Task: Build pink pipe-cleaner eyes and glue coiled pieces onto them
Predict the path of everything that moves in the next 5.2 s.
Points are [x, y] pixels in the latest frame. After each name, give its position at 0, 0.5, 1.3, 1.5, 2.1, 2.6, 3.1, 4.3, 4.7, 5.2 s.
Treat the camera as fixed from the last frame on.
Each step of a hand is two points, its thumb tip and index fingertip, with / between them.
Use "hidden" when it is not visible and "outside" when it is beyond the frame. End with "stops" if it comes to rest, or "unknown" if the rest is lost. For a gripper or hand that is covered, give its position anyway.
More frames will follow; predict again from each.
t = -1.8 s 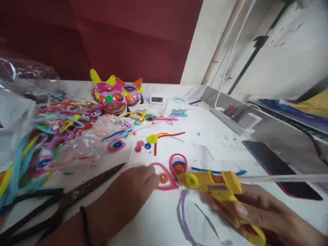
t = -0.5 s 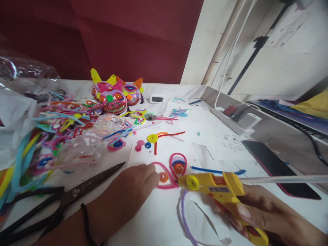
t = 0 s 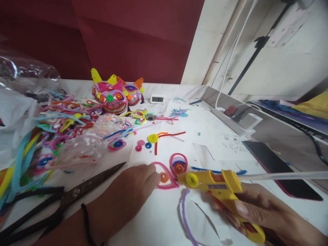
yellow hot glue gun: [218, 184] [219, 181] [240, 179] [243, 165] [223, 155] [229, 161] stops
left hand: [150, 182]/[154, 190] [152, 183]/[153, 192] [152, 176]/[153, 189] [149, 174]/[153, 188] [152, 175]/[153, 188] [146, 178]/[154, 188] [144, 178]/[151, 190] [150, 172]/[157, 162] [149, 174]/[157, 166] [153, 173]/[159, 166]
right hand: [232, 202]/[214, 202] [231, 198]/[211, 197] [253, 197]/[224, 189] [252, 185]/[240, 166] [238, 164]/[230, 156] [194, 197]/[180, 185] [187, 194]/[177, 185] [185, 195]/[176, 187] [181, 191]/[177, 189] [181, 190]/[179, 191]

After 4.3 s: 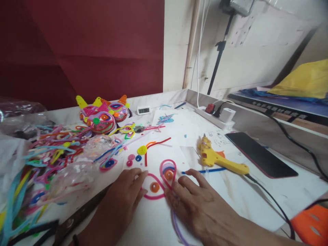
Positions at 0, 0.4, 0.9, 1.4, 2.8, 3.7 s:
left hand: [142, 186]/[148, 174] [141, 188]/[149, 178] [144, 187]/[150, 178] [145, 187]/[150, 177] [141, 185]/[149, 177] [134, 176]/[139, 163]
right hand: [175, 202]/[167, 196] [173, 199]/[169, 197] [172, 197]/[171, 199] [173, 197]/[170, 200] [170, 195]/[167, 197] [167, 194]/[165, 196]

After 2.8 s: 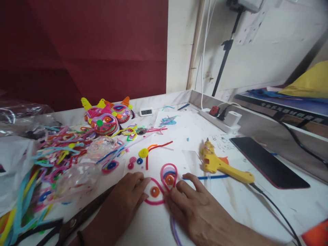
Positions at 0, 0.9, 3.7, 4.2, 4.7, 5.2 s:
yellow hot glue gun: [217, 165] [217, 165] [212, 160] [214, 163] [213, 163] [228, 146]
left hand: [142, 188]/[150, 181] [134, 181]/[140, 167] unknown
right hand: [170, 201]/[167, 202] [167, 199]/[166, 201] [224, 176]/[208, 165] [231, 170]/[219, 155] [227, 170]/[215, 157] [239, 151]/[228, 143]

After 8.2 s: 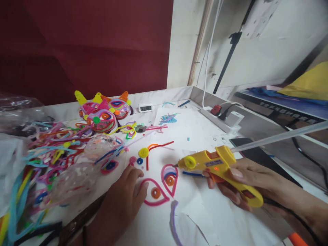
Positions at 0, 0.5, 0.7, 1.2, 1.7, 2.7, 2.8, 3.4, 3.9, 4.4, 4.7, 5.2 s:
yellow hot glue gun: [216, 164] [191, 160] [185, 156] [186, 160] [186, 165] [179, 166] stops
left hand: [146, 183]/[145, 179] [145, 199]/[153, 179] [145, 200]/[155, 183] [144, 197]/[156, 183] [147, 193]/[155, 182] [144, 195]/[154, 185] [144, 195]/[154, 185] [145, 195]/[153, 186] stops
right hand: [226, 170]/[213, 186] [199, 164]/[193, 181] [191, 160]/[188, 177] [192, 163]/[188, 179] [193, 169]/[188, 184] [184, 170]/[183, 187] [184, 169]/[182, 187] [182, 168]/[182, 184] [183, 168]/[182, 186] [182, 171]/[183, 188] stops

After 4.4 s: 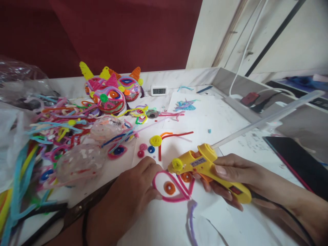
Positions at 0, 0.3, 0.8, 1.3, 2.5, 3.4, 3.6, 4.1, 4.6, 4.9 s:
right hand: [212, 169]/[208, 190] [213, 170]/[209, 190] [212, 170]/[209, 189] [214, 170]/[211, 190] [212, 171]/[214, 193] [214, 172]/[213, 193] [212, 171]/[208, 189] [215, 173]/[216, 194] [216, 172]/[213, 190] [219, 169]/[211, 189]

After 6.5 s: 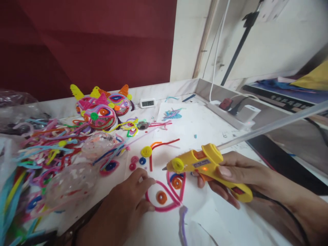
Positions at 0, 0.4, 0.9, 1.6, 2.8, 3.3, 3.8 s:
yellow hot glue gun: [205, 163] [238, 169] [232, 160] [236, 168] stops
right hand: [217, 169]/[204, 186] [261, 196]/[246, 194] [242, 170]/[235, 156] [182, 203]/[175, 200] [175, 195]/[174, 199] stops

